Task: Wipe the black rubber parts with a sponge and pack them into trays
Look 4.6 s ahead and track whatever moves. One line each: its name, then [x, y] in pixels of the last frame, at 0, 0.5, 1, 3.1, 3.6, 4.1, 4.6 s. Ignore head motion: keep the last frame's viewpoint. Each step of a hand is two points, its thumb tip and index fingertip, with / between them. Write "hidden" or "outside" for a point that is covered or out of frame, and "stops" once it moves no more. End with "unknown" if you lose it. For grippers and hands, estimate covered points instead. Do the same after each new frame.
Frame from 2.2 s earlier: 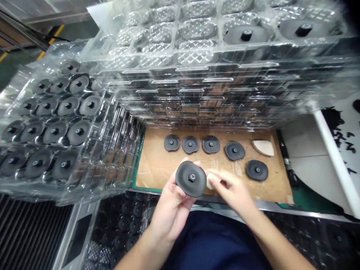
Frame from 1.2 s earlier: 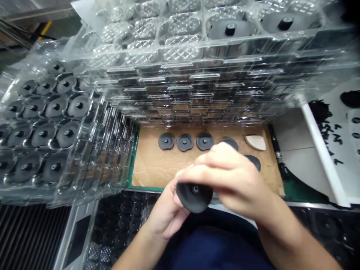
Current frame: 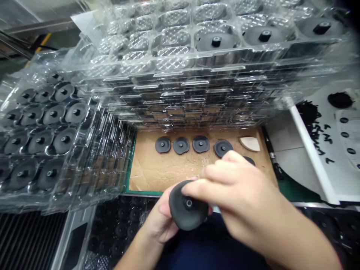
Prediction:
white wedge sponge: [239, 181] [178, 180] hidden hidden [202, 169] [159, 192] hidden
black oval rubber part: hidden hidden [178, 187] [179, 215] [173, 182] [171, 181] [170, 188]
right hand: [198, 191]/[177, 202] [193, 199]/[172, 195] [212, 185]/[199, 169] [181, 195]/[159, 201] [199, 173]/[192, 165] [173, 201]/[154, 188] [195, 173]/[190, 170]

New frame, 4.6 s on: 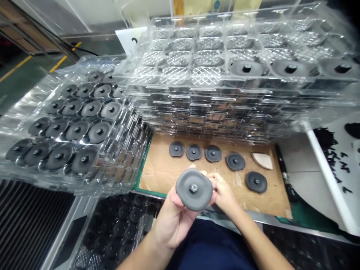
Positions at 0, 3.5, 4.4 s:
left hand: [178, 195]/[189, 167] [154, 224]/[165, 220] [180, 175]/[185, 171]
right hand: [208, 181]/[202, 177] [216, 190]/[220, 195] unknown

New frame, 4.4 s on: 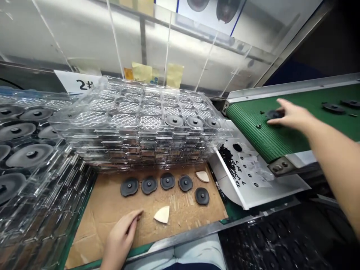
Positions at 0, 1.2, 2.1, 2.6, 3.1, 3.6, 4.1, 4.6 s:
white wedge sponge: [163, 215] [163, 212] [151, 218] [165, 217] [164, 208] [168, 205] [166, 204] [157, 220]
black oval rubber part: [274, 116] [123, 226] [129, 230] [139, 229] [150, 224] [151, 213] [151, 212] [144, 210]
left hand: [136, 220]/[142, 212] [109, 237]/[117, 215] [124, 243]/[118, 219] [129, 235]/[136, 210] [140, 233]/[144, 209] [154, 228]/[135, 207] [154, 226]/[136, 206] [151, 219]/[131, 199]
right hand: [273, 102]/[288, 94] [160, 218]/[157, 204] [149, 238]/[136, 233] [163, 216]/[151, 216] [169, 220]/[157, 221] [165, 228]/[155, 221] [168, 213]/[157, 208] [161, 226]/[149, 220]

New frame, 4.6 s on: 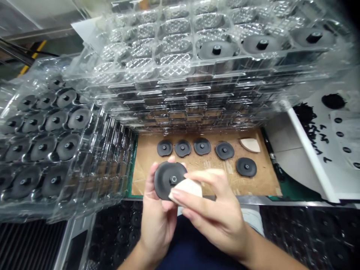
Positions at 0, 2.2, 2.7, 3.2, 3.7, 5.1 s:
white wedge sponge: [187, 192] [192, 171] [204, 185] [176, 203] [173, 180] [183, 205]
black oval rubber part: [171, 181] [195, 199] [178, 179] [177, 184] [178, 196] [179, 185]
left hand: [178, 193]/[157, 166] [188, 206]/[196, 178] [169, 183]/[178, 165] [180, 190]/[178, 169] [184, 197]/[183, 178] [182, 188]/[175, 165]
right hand: [192, 203]/[177, 193] [200, 176]/[183, 177] [203, 191]/[202, 178] [178, 195]/[164, 188] [183, 197]/[171, 185] [192, 203]/[176, 197]

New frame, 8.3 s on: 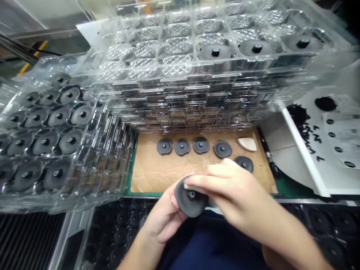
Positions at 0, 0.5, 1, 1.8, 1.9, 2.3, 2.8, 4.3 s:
white wedge sponge: [188, 185] [214, 223] [205, 191] [182, 190] [187, 195] [208, 191] hidden [187, 171]
black oval rubber part: [191, 196] [187, 187] [191, 194] [189, 177] [185, 185] [193, 190] hidden [191, 211]
left hand: [184, 195]/[196, 177] [185, 203]/[187, 166] [189, 205]/[189, 169] [190, 184]/[184, 163] [190, 184]/[185, 166] [190, 204]/[189, 169] [192, 208]/[190, 182] [205, 218]/[173, 162]
right hand: [204, 186]/[183, 188] [217, 212]/[205, 211] [215, 194]/[192, 187] [194, 192]/[176, 185] [183, 189]/[170, 185] [213, 192]/[200, 187] [185, 209]/[164, 217] [202, 209]/[195, 200]

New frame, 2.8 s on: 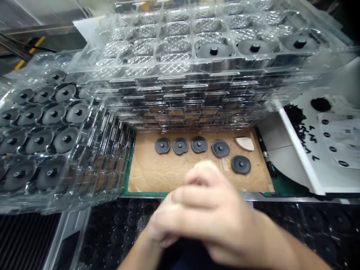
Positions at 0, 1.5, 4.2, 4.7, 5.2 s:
black oval rubber part: hidden [189, 209] [172, 56] stops
left hand: [191, 207]/[189, 181] [203, 217]/[171, 161] [173, 171]/[176, 169] [197, 195]/[184, 169] [203, 218]/[203, 187]
right hand: [183, 207]/[162, 216] [200, 209]/[194, 199] unknown

